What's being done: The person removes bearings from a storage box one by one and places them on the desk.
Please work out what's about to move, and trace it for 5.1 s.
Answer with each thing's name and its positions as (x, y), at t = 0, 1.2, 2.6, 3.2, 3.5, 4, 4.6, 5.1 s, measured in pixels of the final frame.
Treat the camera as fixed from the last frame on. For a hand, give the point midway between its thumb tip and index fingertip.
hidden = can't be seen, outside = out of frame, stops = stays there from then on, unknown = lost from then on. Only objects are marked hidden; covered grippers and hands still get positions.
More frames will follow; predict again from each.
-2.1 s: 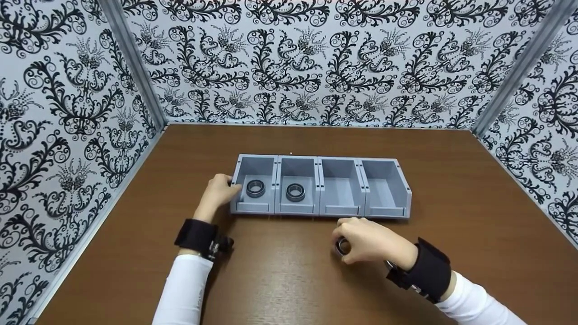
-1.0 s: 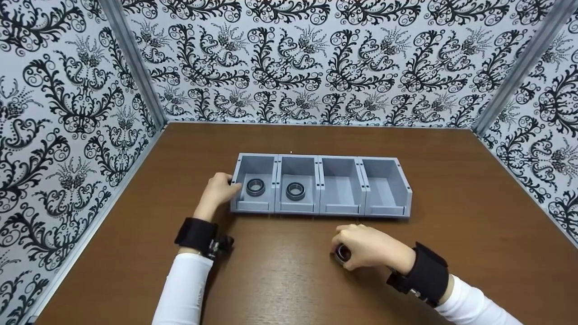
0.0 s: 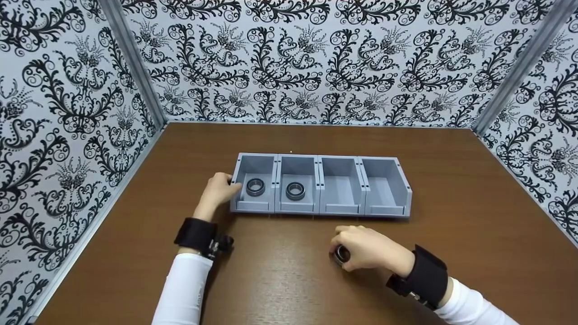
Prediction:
right hand: (341, 262) (341, 262) (340, 257) (344, 241) (350, 231) (364, 217) (384, 201) (399, 192)

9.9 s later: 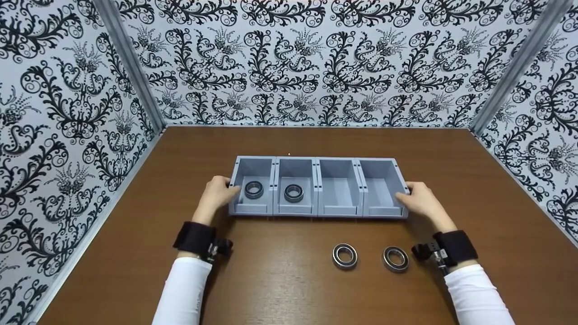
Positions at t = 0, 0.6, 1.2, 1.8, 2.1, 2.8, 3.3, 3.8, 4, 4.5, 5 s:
left hand: (238, 192) (240, 193) (241, 193) (242, 188) (238, 182) (243, 177) (251, 178) (260, 178) (266, 179) (278, 182) (289, 183)

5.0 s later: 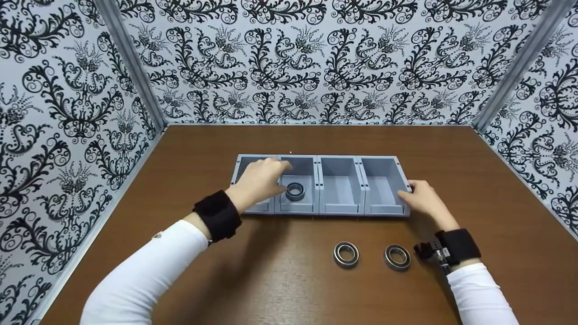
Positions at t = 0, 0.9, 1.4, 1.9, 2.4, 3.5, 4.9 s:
left hand: (290, 181) (302, 182) (303, 182) (304, 185) (305, 186) (303, 195) (303, 196)

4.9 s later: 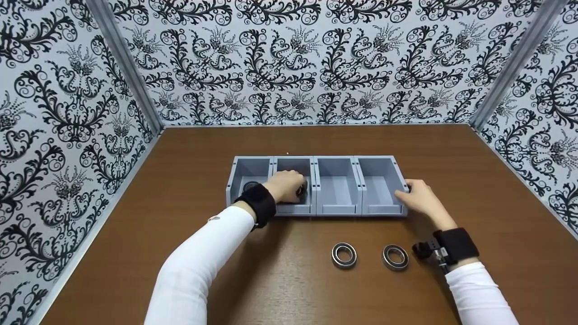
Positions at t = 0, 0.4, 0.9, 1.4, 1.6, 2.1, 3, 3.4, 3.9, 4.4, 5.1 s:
black and steel ball bearing: (296, 190) (296, 190) (297, 189) (295, 186) (295, 185) (296, 185) (297, 182) (298, 180) (298, 178) stops
left hand: (300, 197) (301, 197) (301, 196) (303, 193) (303, 192) (304, 191) (303, 189) (303, 187) stops

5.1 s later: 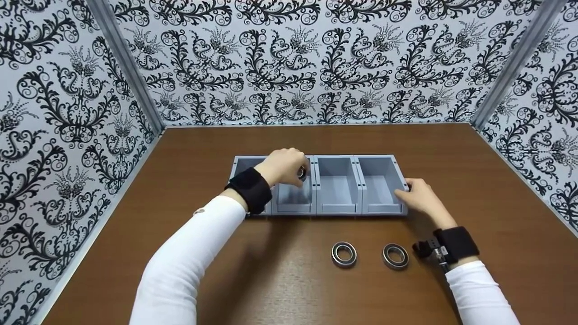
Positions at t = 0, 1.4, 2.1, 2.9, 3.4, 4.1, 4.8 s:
black and steel ball bearing: (298, 173) (298, 175) (296, 180) (296, 188) (297, 194) (295, 205) (296, 216)
left hand: (304, 182) (304, 183) (305, 186) (304, 197) (304, 202) (303, 212) (302, 225)

